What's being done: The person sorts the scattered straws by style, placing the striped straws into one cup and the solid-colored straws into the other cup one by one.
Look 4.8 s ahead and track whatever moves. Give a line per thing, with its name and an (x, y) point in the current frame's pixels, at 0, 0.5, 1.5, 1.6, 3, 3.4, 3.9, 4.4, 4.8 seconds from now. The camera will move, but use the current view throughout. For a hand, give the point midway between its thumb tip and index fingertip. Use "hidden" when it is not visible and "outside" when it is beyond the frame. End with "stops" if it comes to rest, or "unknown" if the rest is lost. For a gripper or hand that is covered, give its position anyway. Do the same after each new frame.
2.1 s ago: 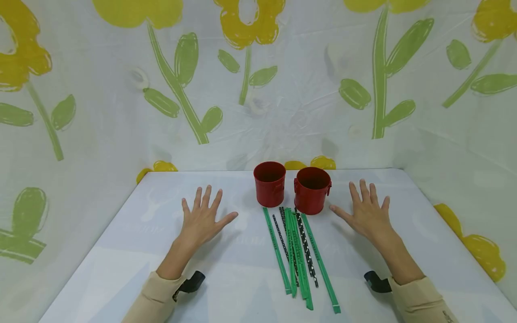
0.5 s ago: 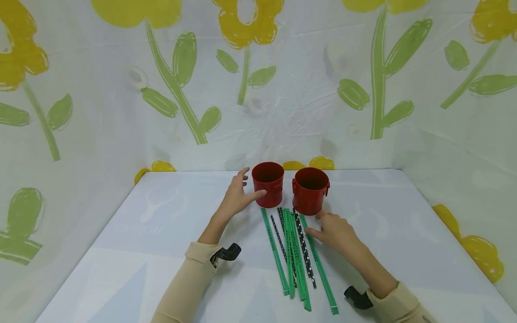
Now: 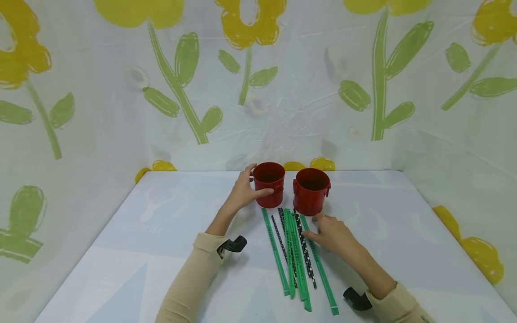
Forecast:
green wrapped straw: (318, 263) (318, 262) (323, 262) (323, 262) (306, 218) (288, 186) (280, 131) (269, 129) (266, 143)
right hand: (308, 231) (305, 232) (304, 234) (304, 234) (299, 195) (286, 167) (283, 114) (271, 113) (268, 127)

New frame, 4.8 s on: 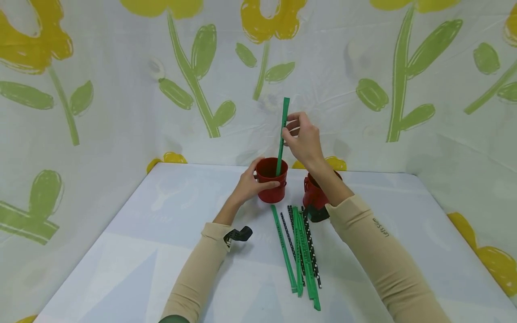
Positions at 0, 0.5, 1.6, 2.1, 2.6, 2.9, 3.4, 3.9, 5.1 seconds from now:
green wrapped straw: (282, 139) (276, 155) stops
right hand: (284, 124) (277, 143) (277, 150) (278, 149) (281, 150) (284, 157) (288, 183) (291, 197) (291, 221)

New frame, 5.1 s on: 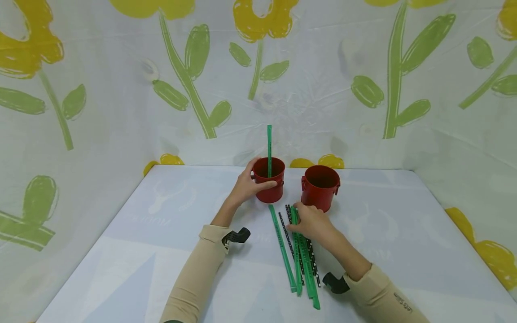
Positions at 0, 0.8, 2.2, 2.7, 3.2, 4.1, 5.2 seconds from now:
green wrapped straw: (296, 251) (299, 250) (301, 251) (302, 249) (304, 243) (302, 224) (300, 202)
right hand: (289, 220) (289, 223) (289, 222) (290, 220) (293, 215) (295, 199) (299, 182)

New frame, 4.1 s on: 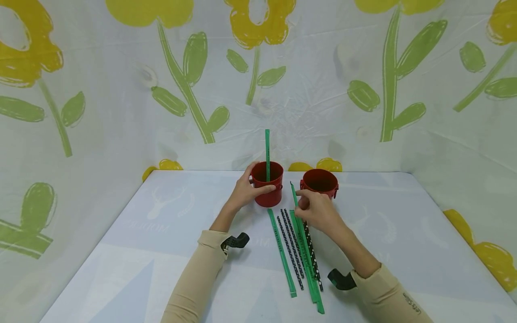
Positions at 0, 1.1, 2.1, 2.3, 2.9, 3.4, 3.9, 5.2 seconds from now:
green wrapped straw: (301, 228) (299, 206) (291, 165) (290, 152) (279, 142) (274, 154) (272, 156) (268, 160)
right hand: (294, 203) (297, 186) (291, 149) (291, 137) (279, 129) (273, 143) (271, 147) (281, 162)

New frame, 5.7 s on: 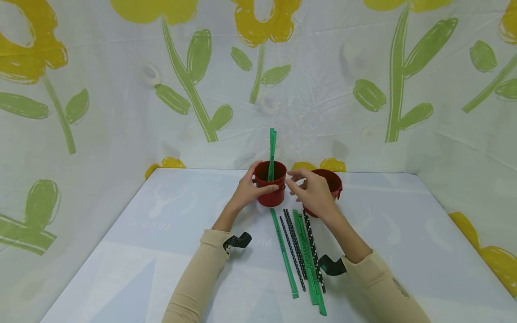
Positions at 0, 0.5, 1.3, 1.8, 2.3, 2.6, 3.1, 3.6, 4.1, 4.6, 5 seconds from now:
green wrapped straw: (311, 264) (311, 264) (311, 264) (312, 264) (312, 264) (312, 264) (312, 265) (313, 265) (314, 265) (315, 262) (309, 246)
right hand: (286, 178) (290, 193) (293, 213) (296, 222) (298, 233) (299, 235) (297, 237) (296, 235) (297, 231) (297, 229) (296, 217)

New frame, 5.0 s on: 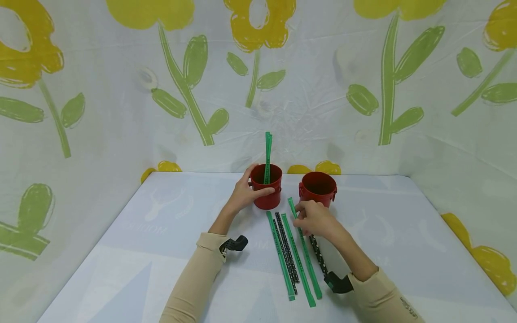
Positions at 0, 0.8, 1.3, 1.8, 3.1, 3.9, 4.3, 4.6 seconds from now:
green wrapped straw: (305, 248) (300, 216) (298, 203) (295, 173) (278, 142) (273, 152) (273, 152) (272, 160)
right hand: (292, 219) (298, 192) (297, 184) (295, 162) (278, 129) (272, 141) stops

